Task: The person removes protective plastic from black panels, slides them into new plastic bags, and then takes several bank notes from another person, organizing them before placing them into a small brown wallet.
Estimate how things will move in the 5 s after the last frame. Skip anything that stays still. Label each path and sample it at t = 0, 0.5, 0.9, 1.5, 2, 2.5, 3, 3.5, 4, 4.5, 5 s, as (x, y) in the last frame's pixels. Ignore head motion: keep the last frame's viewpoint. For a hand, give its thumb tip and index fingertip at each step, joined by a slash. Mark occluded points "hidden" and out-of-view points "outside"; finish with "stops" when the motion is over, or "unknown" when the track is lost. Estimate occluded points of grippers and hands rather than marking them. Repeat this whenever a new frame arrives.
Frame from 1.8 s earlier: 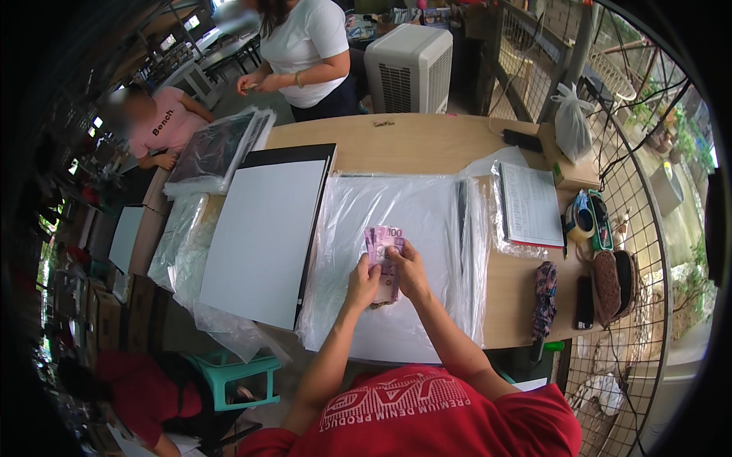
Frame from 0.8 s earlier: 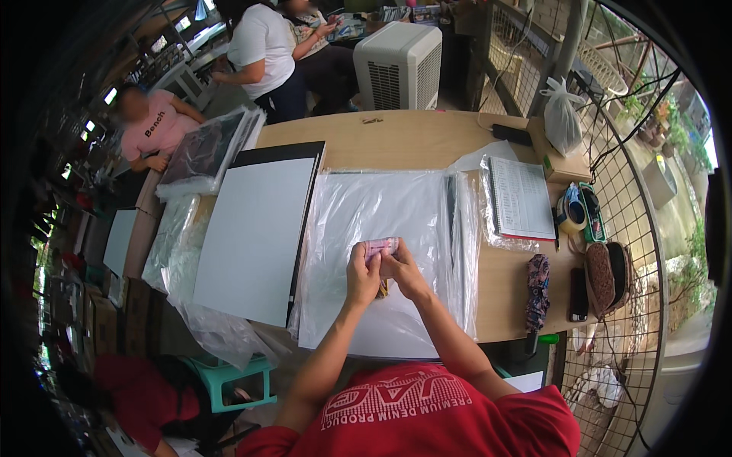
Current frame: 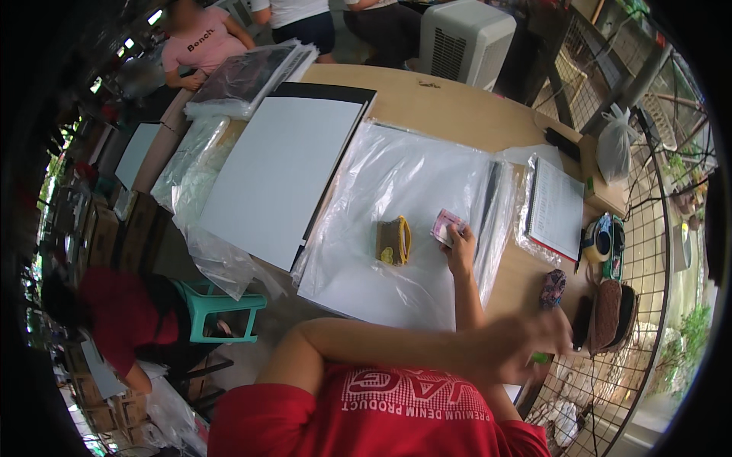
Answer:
bunch of purple banknotes: (448, 227) (439, 229) (437, 229) (415, 258) (394, 238) (391, 237) (388, 243) (386, 241) (390, 241) (382, 237) (388, 243)
small brown wallet with yellow zipper: (393, 241) (391, 237) (373, 239) (358, 244) (346, 241) (352, 242) (353, 245) stops
left hand: (530, 372)/(542, 356) (379, 238)/(374, 221) (371, 239)/(364, 231) (368, 251)/(365, 235) (368, 253)/(360, 232) (361, 249)/(353, 234) (358, 251)/(356, 242) (356, 253)/(354, 247) (356, 243)/(351, 239) (358, 240)/(351, 236) (352, 247)/(347, 242)
right hand: (449, 224)/(448, 222) (444, 224)/(442, 223) (442, 225)/(441, 223) (420, 261)/(424, 246) (373, 248)/(388, 243) (374, 247)/(386, 244) (376, 250)/(382, 252) stops

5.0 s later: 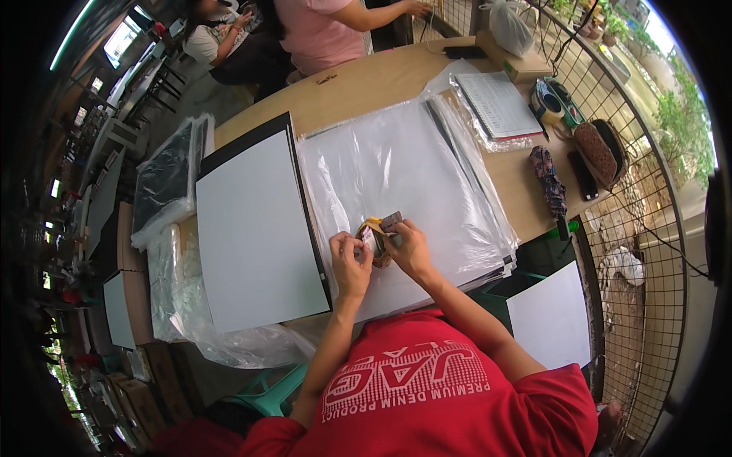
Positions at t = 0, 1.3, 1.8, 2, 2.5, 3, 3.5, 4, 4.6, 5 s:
bunch of purple banknotes: (392, 222) (390, 225) (395, 222) (396, 221) (422, 218) (438, 226) (429, 243) (424, 252) (398, 243) (396, 247)
small brown wallet with yellow zipper: (374, 242) (375, 250) (380, 244) (381, 243) (394, 234) (420, 234) (416, 231) stops
left hand: (366, 246)/(359, 246) (373, 252)/(368, 240) (374, 245)/(358, 236) (380, 245)/(367, 242) (395, 235)/(377, 223) (419, 225)/(415, 201) (414, 240)/(431, 210) (419, 246)/(429, 218) (391, 223)/(396, 208) (389, 226)/(400, 216)
right hand: (388, 237)/(390, 230) (385, 245)/(387, 233) (392, 241)/(392, 230) (392, 239)/(393, 227) (437, 205)/(420, 215) (451, 219)/(445, 223) (450, 235)/(434, 239) (430, 262)/(424, 242) (411, 258)/(416, 235) (456, 206)/(455, 203)

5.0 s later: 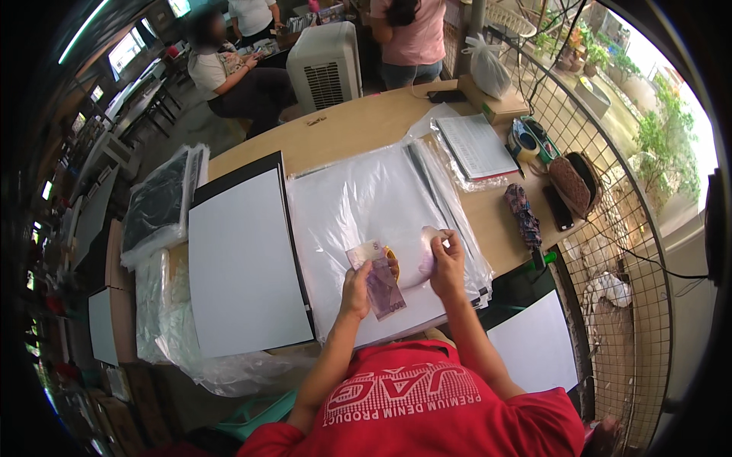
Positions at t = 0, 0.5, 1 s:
bunch of purple banknotes: (377, 280) (395, 276) (395, 278)
right hand: (433, 242)/(432, 240) (409, 251)/(408, 244) (404, 256)/(405, 248)

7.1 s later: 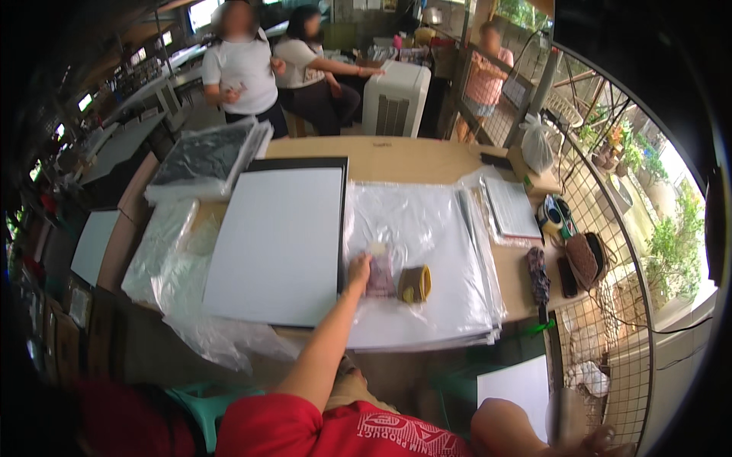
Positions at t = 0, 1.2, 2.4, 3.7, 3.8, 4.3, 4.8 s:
bunch of purple banknotes: (379, 272) (391, 252) (399, 258) (395, 252) (393, 255) (398, 261) (398, 222)
small brown wallet with yellow zipper: (414, 284) (410, 289) (453, 274) stops
left hand: (369, 256)/(370, 259) (366, 262)/(370, 263) (367, 259)/(370, 263) (370, 258)/(374, 262) (368, 259)/(371, 262) (367, 258)/(370, 258) (358, 207)/(366, 206)

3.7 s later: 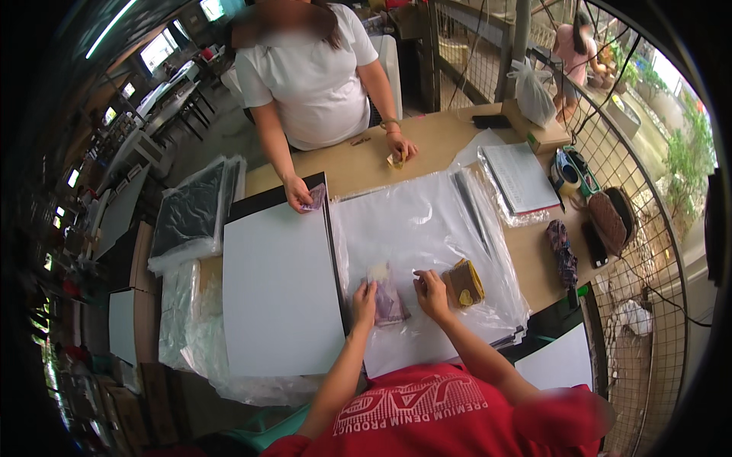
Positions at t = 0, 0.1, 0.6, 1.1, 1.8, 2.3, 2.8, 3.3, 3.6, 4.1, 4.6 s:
bunch of purple banknotes: (385, 295) (383, 297) (389, 303) (379, 252) (347, 151) stops
small brown wallet with yellow zipper: (462, 284) (462, 284) (462, 284) (462, 284) (469, 279) (448, 304) (443, 296) stops
yellow banknote: (397, 159) (397, 159) (397, 159) (397, 159) (397, 159) (397, 159) (397, 159) (397, 159) (397, 159) (424, 263) (443, 288)
left hand: (372, 281)/(378, 282) (370, 282)/(375, 283) (369, 282)/(373, 279) (344, 232)/(353, 226) (439, 303)/(436, 293) (418, 354)/(415, 321) (427, 326)/(420, 304) (389, 297)/(377, 285) (399, 303)/(383, 290) (413, 295)/(392, 277) (439, 282)/(437, 276)
right hand: (416, 282)/(417, 273) (415, 282)/(415, 275) (415, 281)/(415, 275) (414, 280)/(413, 272) (469, 282)/(488, 266) (457, 308)/(459, 301) (451, 295)/(448, 288) (455, 292)/(454, 281) (443, 249)/(447, 234) (433, 265)/(437, 245) (453, 283)/(449, 277)

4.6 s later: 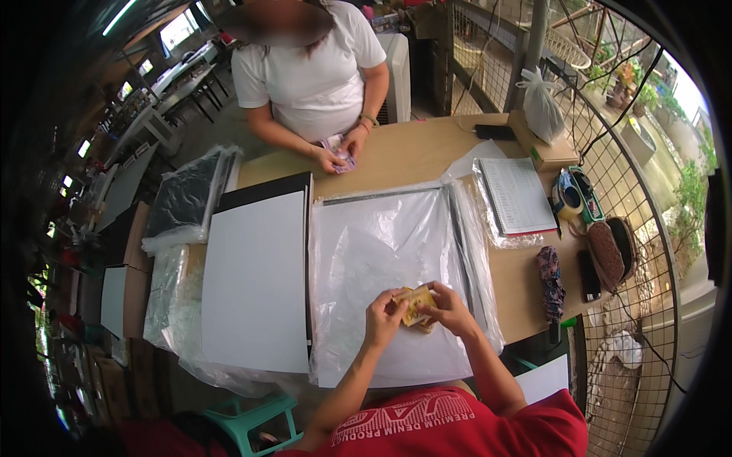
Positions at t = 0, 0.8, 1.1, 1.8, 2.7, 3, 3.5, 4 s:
yellow banknote: (414, 305) (357, 329) (364, 319) (440, 281) (232, 316) (270, 306) (327, 339) (386, 342)
left hand: (406, 301)/(406, 294) (346, 329)/(341, 323) (345, 325)/(341, 323) (353, 338)/(347, 319) (243, 419)/(228, 415) (247, 394)/(224, 385) (304, 355)/(296, 339) (375, 353)/(374, 342)
right hand: (420, 304)/(417, 297) (361, 330)/(359, 318) (363, 329)/(366, 319) (444, 299)/(448, 287) (212, 358)/(215, 346) (248, 338)/(248, 331) (318, 344)/(315, 333) (393, 349)/(396, 342)

